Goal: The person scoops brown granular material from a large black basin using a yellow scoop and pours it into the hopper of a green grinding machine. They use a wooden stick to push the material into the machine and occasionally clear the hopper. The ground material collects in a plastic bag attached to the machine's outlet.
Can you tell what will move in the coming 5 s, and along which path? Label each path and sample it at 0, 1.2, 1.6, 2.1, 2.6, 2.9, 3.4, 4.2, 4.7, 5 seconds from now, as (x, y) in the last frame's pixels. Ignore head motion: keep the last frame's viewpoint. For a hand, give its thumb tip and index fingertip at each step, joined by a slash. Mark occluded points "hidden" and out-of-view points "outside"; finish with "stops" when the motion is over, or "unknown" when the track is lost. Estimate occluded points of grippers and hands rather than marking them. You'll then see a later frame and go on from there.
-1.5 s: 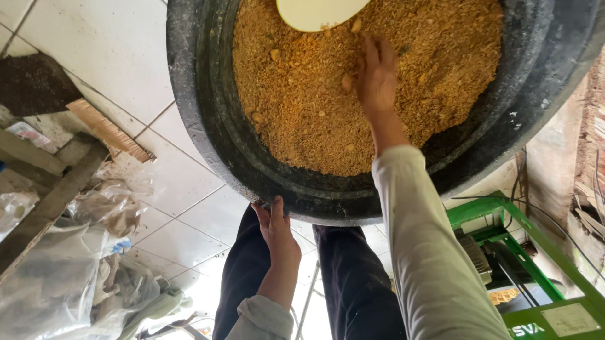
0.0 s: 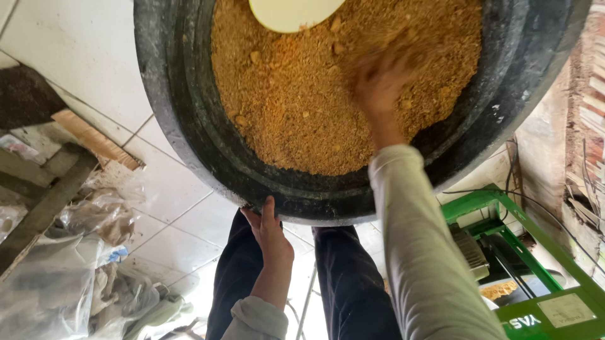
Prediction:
yellow plastic scoop bowl: (295, 8) (295, 8) (281, 3) (403, 3) (468, 31) outside (393, 10) (406, 7) (407, 4) outside
large deep black basin of coarse brown crumbs: (354, 71) (354, 68) (365, 62) (360, 61) (353, 54) (362, 55) (359, 47) (359, 42) (351, 41) (357, 41)
left hand: (271, 200)/(243, 206) (269, 199)/(242, 202) (271, 199)/(245, 201) (269, 199)/(245, 199) (271, 200)/(245, 202) (270, 199)/(248, 205) (289, 198)/(241, 191) (311, 187)/(281, 173) (318, 185)/(288, 170) (302, 187)/(271, 178)
right hand: (357, 54)/(396, 27) (352, 112)/(359, 104) outside (416, 32)/outside (454, 81)/(507, 31) (400, 29)/(462, 4) outside outside outside (382, 20)/outside

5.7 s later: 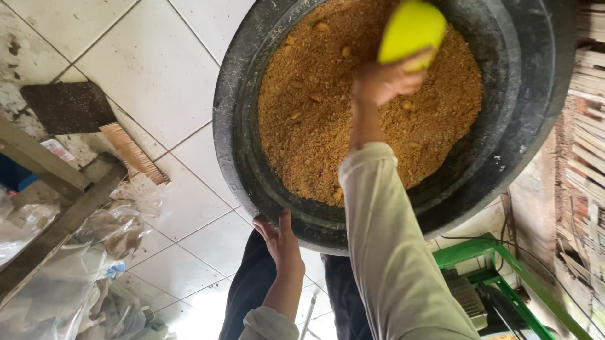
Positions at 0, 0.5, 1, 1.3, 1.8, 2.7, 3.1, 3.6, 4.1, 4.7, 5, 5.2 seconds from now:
yellow plastic scoop bowl: (412, 36) (374, 106) (296, 116) (388, 119) (358, 162) (387, 171) (432, 142) (448, 139) (380, 176) (337, 151) (447, 124) (426, 82)
large deep black basin of coarse brown crumbs: (386, 96) (380, 98) (378, 99) (374, 101) (374, 105) (371, 114) (368, 121) (374, 122) (378, 118) (382, 114) (384, 118) (389, 119)
left hand: (287, 212)/(256, 217) (287, 212)/(258, 216) (286, 217)/(263, 215) (288, 218)/(260, 218) (285, 217)/(258, 219) (289, 223)/(272, 240) (291, 222)/(267, 239) (294, 222)/(266, 237) (295, 218)/(266, 236) (294, 220)/(269, 240) stops
right hand: (379, 79)/(429, 45) (388, 124)/(384, 94) (313, 152)/(282, 123) (406, 133)/(392, 106) (385, 179)/(363, 152) (408, 179)/(413, 157) (424, 163)/(450, 134) (448, 167)/(483, 139) (406, 192)/(406, 159) (360, 175)/(340, 147) (452, 153)/(478, 116) (414, 85)/(455, 65)

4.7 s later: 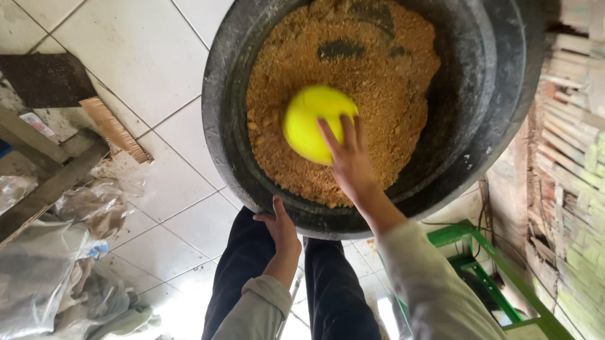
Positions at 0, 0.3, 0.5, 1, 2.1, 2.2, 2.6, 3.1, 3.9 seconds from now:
yellow plastic scoop bowl: (320, 123) (429, 98) (411, 57) (315, 146) (360, 140) (365, 143) (376, 147) (344, 157) (364, 115)
large deep black basin of coarse brown crumbs: (367, 91) (370, 94) (376, 95) (372, 90) (362, 101) (358, 102) (352, 99) (346, 89) (366, 96)
left hand: (278, 195)/(254, 217) (278, 196)/(256, 217) (279, 198)/(255, 217) (275, 197)/(257, 218) (278, 199)/(255, 221) (277, 197)/(254, 220) (277, 192)/(251, 218) (268, 205)/(244, 204) (301, 201)/(324, 194)
right hand: (343, 151)/(323, 120) (434, 130)/(458, 91) (398, 62)/(438, 41) (320, 171)/(295, 159) (377, 134)/(360, 115) (376, 142)/(358, 121) (401, 146)/(399, 125) (373, 160)/(373, 145) (345, 204)/(343, 181)

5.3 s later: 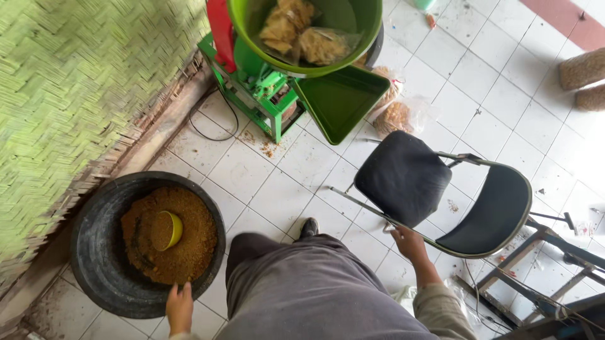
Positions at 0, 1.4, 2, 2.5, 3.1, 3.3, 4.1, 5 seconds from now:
black folding chair: (440, 194) hidden hidden hidden hidden hidden hidden (447, 134)
left hand: (190, 275)/(176, 276) (302, 90)/(297, 85) (282, 84)/(277, 77) (277, 79)/(271, 73) (285, 67)/(283, 65) (288, 63)/(286, 64) (287, 61)/(283, 65) (286, 64)/(290, 70)
right hand: (389, 226)/(393, 223) (316, 64)/(310, 61) (308, 59)/(304, 56) (307, 52)/(308, 51) (294, 67)/(295, 67) (293, 65)/(296, 73) (295, 61)/(302, 67) (402, 48)/(399, 52)

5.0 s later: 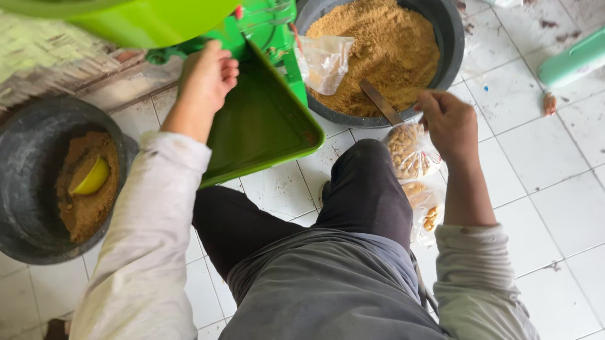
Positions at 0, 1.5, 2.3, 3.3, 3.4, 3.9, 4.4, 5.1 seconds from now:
flat wooden stick: (380, 102) (385, 99) (362, 81) (383, 77) (371, 77) (300, 73) (363, 72) (298, 74)
left hand: (220, 40)/(230, 52) (250, 133)/(209, 109) (320, 166)/(287, 102) (316, 175)/(282, 112) (315, 174)/(281, 110) (267, 163)/(261, 142) (296, 158)/(272, 124) (258, 167)/(251, 150)
right hand: (425, 98)/(422, 105) (382, 124)/(400, 121) (405, 88)/(398, 91) (421, 73)/(421, 77) (408, 76)/(408, 80) (301, 52)/(296, 56) (397, 70)/(396, 73) (301, 51)/(295, 53)

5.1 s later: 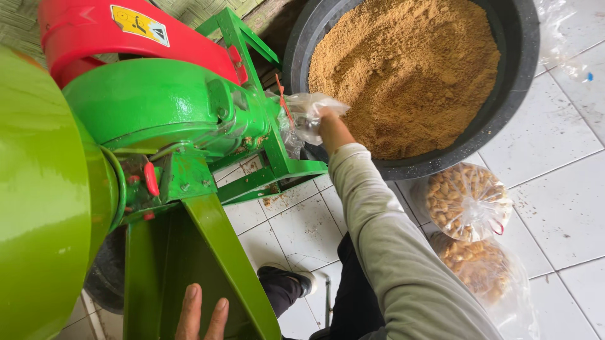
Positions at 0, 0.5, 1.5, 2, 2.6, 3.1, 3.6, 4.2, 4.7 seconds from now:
flat wooden stick: (302, 118) (325, 105) (419, 131) (419, 131) (419, 131) (419, 131) (419, 131) hidden hidden
handful of tan snack pieces: hidden hidden hidden hidden hidden (488, 301) outside (171, 302) (128, 284)
left hand: (229, 325)/(222, 298) outside/(222, 299) outside/(216, 309) outside/(200, 312) (257, 335)/(204, 307) (154, 315)/(130, 296) (134, 303)/(114, 287) (130, 299)/(108, 281) (139, 302)/(116, 288)
right hand: (296, 99)/(293, 99) (356, 102)/(359, 105) (546, 276)/(571, 276) (475, 262)/(473, 260) (456, 242)/(453, 242) (479, 266)/(474, 266) outside/(353, 326) (193, 281)/(187, 265) (184, 298)/(173, 284)

